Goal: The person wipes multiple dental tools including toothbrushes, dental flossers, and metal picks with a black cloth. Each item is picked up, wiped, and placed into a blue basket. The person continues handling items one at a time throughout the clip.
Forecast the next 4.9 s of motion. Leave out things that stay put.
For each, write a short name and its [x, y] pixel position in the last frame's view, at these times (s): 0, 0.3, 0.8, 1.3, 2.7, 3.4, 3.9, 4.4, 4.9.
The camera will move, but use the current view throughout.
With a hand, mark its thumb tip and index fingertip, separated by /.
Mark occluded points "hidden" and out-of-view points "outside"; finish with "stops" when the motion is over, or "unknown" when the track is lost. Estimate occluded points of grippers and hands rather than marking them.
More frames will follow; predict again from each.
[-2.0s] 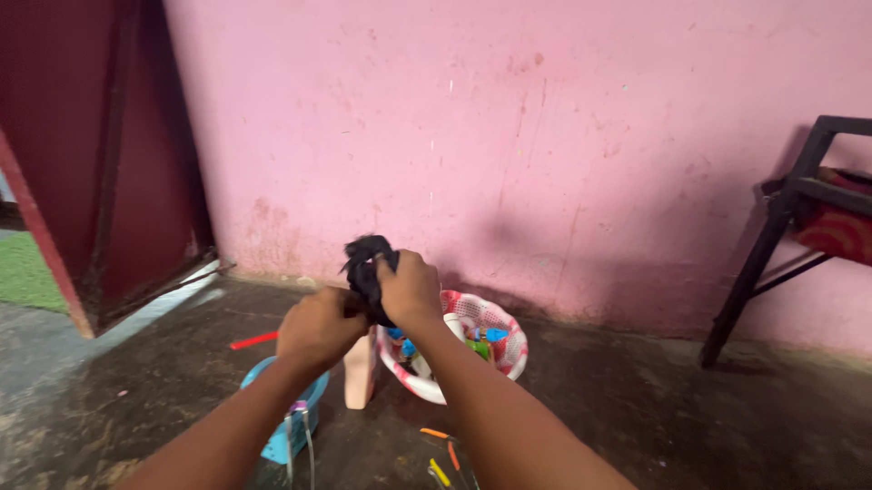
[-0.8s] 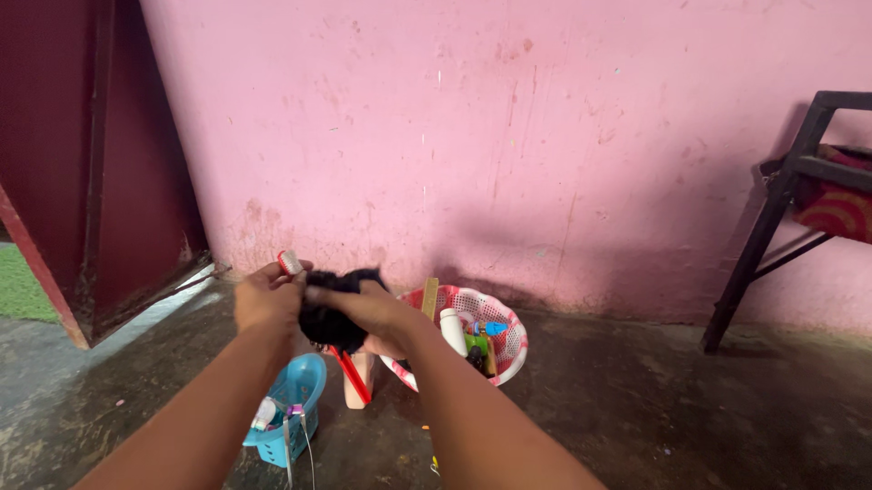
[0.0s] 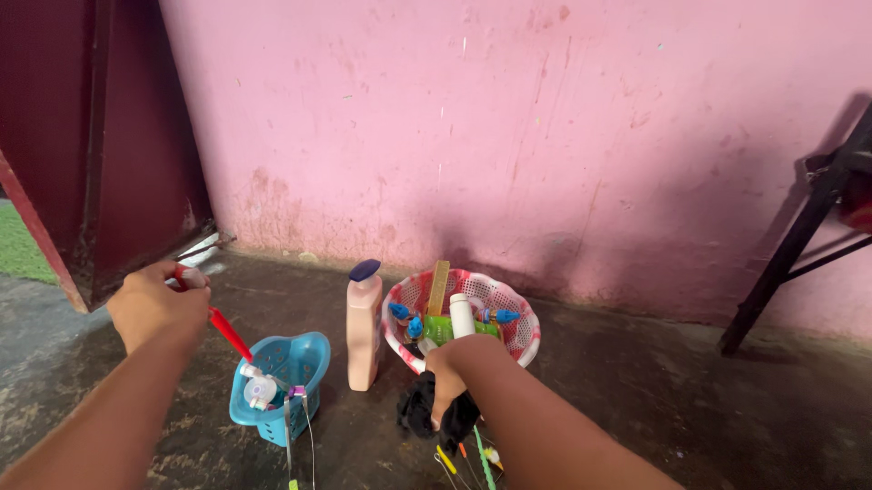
black cloth: [433, 411] [413, 420] [404, 425] [399, 427] [449, 418] [498, 401] [509, 409] [532, 409] [519, 407]
red toothbrush: [218, 320] [254, 331] [266, 383] stops
left hand: [196, 285]/[198, 283] [234, 308]/[233, 305] [266, 357]/[259, 333] [212, 420]/[206, 425] [322, 335]/[295, 300] [398, 435]/[409, 406] [466, 472]/[434, 471] [522, 451]/[469, 408] outside/[482, 425]
right hand: [441, 433]/[442, 391] [419, 437]/[425, 406] [409, 431]/[412, 388] [402, 443]/[408, 413] [452, 430]/[456, 402] [509, 380]/[491, 369] [513, 386]/[513, 381] [536, 390]/[536, 391] [520, 387]/[517, 385]

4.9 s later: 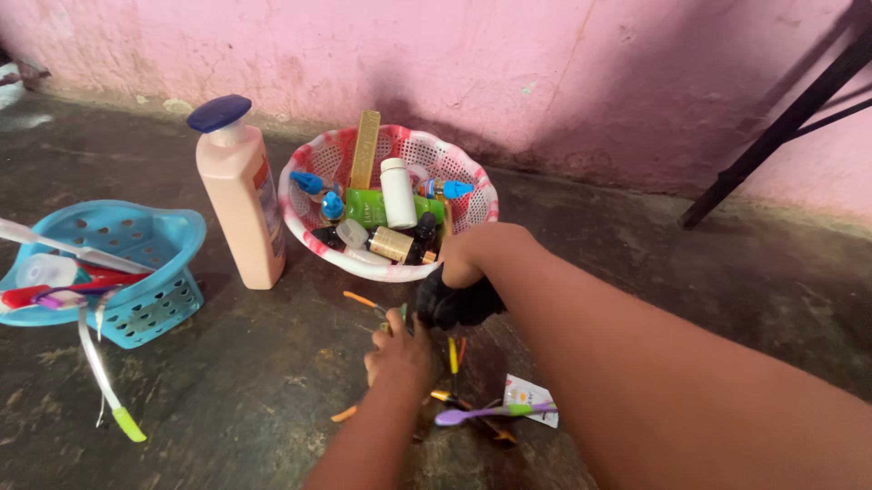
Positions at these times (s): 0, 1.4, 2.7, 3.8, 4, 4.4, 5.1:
black cloth: [456, 299] [409, 320] outside [233, 370] [278, 406] [447, 386] [409, 305]
green and purple toothbrush: [504, 411] [436, 460] outside outside outside [330, 391] [308, 319]
left hand: [419, 392]/[411, 317] [401, 433]/[392, 420] outside [157, 350]/[160, 347] [125, 391]/[139, 368] [144, 314]/[163, 310] [247, 332]/[256, 319]
right hand: [459, 277]/[455, 272] [418, 306]/[394, 293] outside/[192, 444] [232, 400]/[259, 352] [209, 443]/[253, 375] [438, 411]/[432, 371] [390, 308]/[390, 272]

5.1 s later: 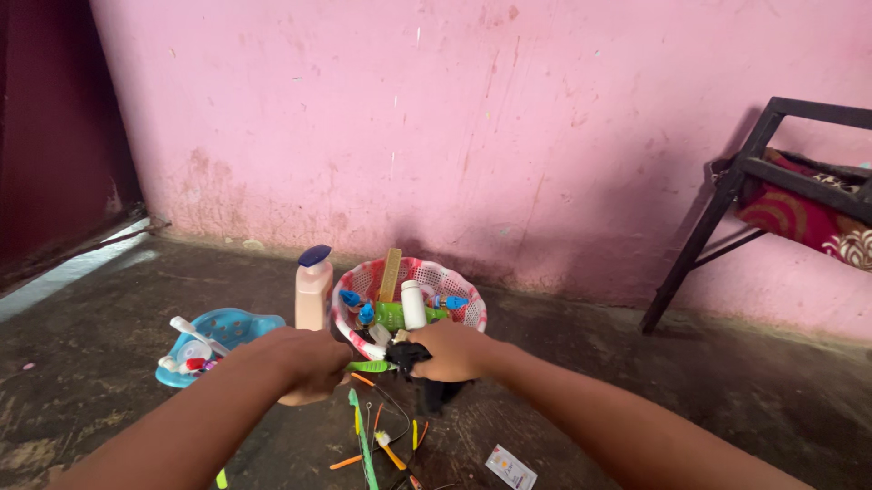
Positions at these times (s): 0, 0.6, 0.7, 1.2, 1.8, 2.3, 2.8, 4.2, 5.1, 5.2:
black cloth: [425, 372] [405, 371] [404, 350] [342, 349] [333, 353] [307, 415] [330, 320] hidden [394, 472] [394, 472]
green and purple toothbrush: [375, 366] [350, 362] [339, 361] [330, 354] [317, 345] [255, 366] [280, 359] [277, 328] [219, 343] [219, 343]
small blue plastic basket: [218, 347] [218, 347] [218, 347] [218, 347] [218, 347] [218, 347] [218, 347] [237, 355] [228, 355] [228, 355]
left hand: [338, 377]/[337, 375] [331, 352]/[320, 360] [305, 362]/[295, 373] [323, 326]/[308, 330] [301, 347]/[296, 367] [215, 349]/[229, 356] [237, 372]/[220, 385] [225, 347]/[213, 318] [252, 418]/[238, 414] [238, 432]/[230, 421]
right hand: [414, 372]/[413, 352] [414, 353]/[409, 338] [416, 334]/[413, 321] [349, 333]/[351, 314] [332, 330]/[340, 325] [288, 363]/[283, 403] [333, 302]/[347, 297] [293, 289]/[293, 290] [247, 386]/[233, 368] [249, 410]/[231, 394]

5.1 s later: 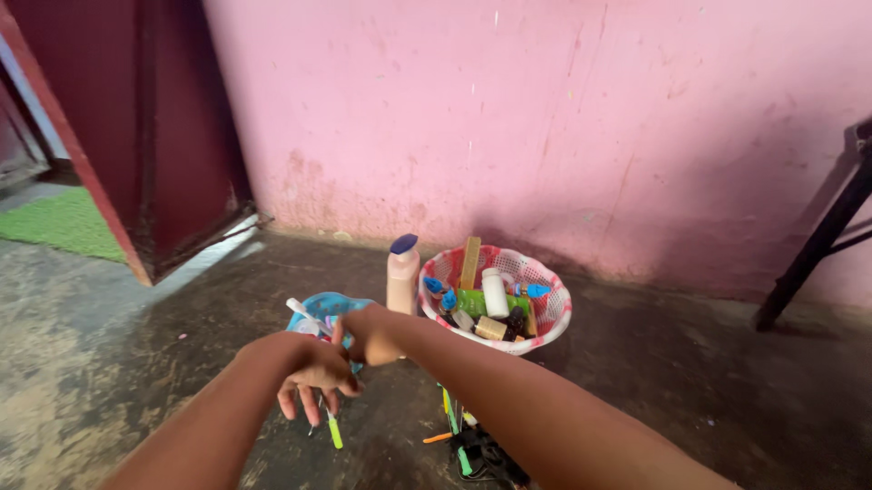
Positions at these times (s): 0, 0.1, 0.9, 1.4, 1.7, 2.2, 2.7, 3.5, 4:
black cloth: [488, 457] [488, 457] [488, 457] [488, 457] [488, 457] [488, 457] [488, 457] [530, 423] [469, 398]
small blue plastic basket: [331, 327] [331, 327] [331, 327] [331, 327] [331, 327] [323, 326] [313, 328] stops
left hand: [357, 391]/[344, 387] [347, 402]/[338, 392] [280, 377]/[279, 354] [259, 340]/[238, 330] [288, 349]/[258, 367] [295, 346]/[301, 354] [305, 399]/[282, 400] [541, 476]/[535, 426] [476, 441]/[472, 400]
right hand: [352, 362]/[339, 345] [355, 384]/[339, 368] [372, 417]/[356, 412] [342, 345]/[356, 355] [346, 323]/[352, 333] [342, 324]/[343, 331] [427, 429]/[422, 420] [555, 489]/[554, 426] [489, 435]/[480, 395]

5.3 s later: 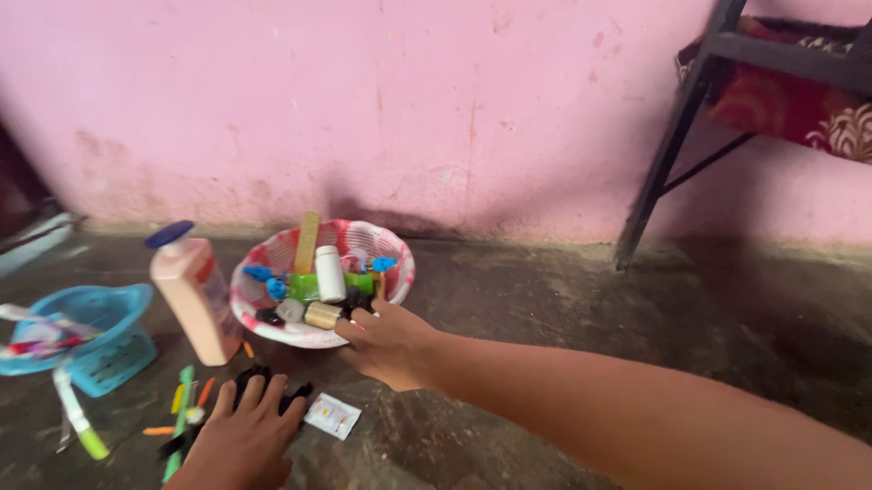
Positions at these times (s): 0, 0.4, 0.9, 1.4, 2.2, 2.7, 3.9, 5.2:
black cloth: [252, 399] [269, 366] [269, 366] [240, 400] [237, 421] [321, 428] [329, 408] [353, 405]
metal tongue cleaner with orange handles: [169, 430] [169, 430] [169, 430] [169, 430] [169, 430] [169, 430] [242, 416] [340, 400]
left hand: [278, 463]/[298, 397] [351, 434]/[344, 383] [346, 430]/[343, 379] [250, 440]/[254, 400] [227, 444]/[190, 415] [283, 471]/[262, 419] [219, 446]/[230, 423] [319, 408]/[315, 434]
right hand: [375, 369]/[367, 356] [366, 340]/[329, 313] [361, 333]/[335, 328] [378, 326]/[359, 319] [298, 451]/[272, 409] [415, 432]/[386, 411] [329, 403]/[321, 384] [374, 394]/[349, 372]

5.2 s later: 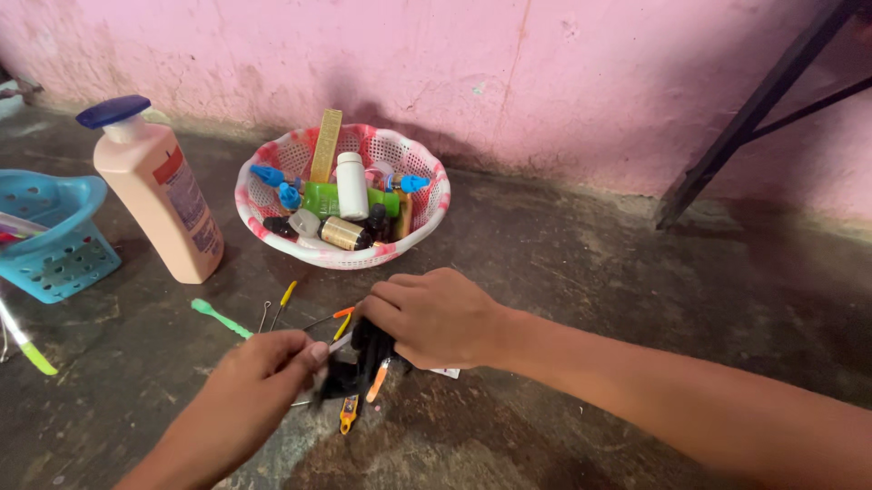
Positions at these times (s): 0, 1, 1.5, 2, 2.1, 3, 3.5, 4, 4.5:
black cloth: [365, 354] [360, 289] [380, 342] [464, 360] [464, 360] [421, 320] [479, 363] [479, 363] hidden
metal tongue cleaner with orange handles: [352, 347] [339, 268] [322, 281] [224, 261] [237, 274] [377, 316] [81, 263] outside outside
left hand: [320, 351]/[313, 378] [291, 310]/[295, 348] [259, 342]/[275, 366] [200, 329]/[214, 341] [251, 334]/[263, 337] [328, 376]/[346, 369] [172, 347]/[183, 354] outside outside/[13, 393]
right hand: [390, 342]/[362, 313] [387, 271]/[359, 242] [388, 337]/[373, 308] [454, 353]/[442, 303] [438, 340]/[426, 290] [446, 311]/[415, 286] [337, 282]/[325, 233] [56, 193]/[63, 232] outside

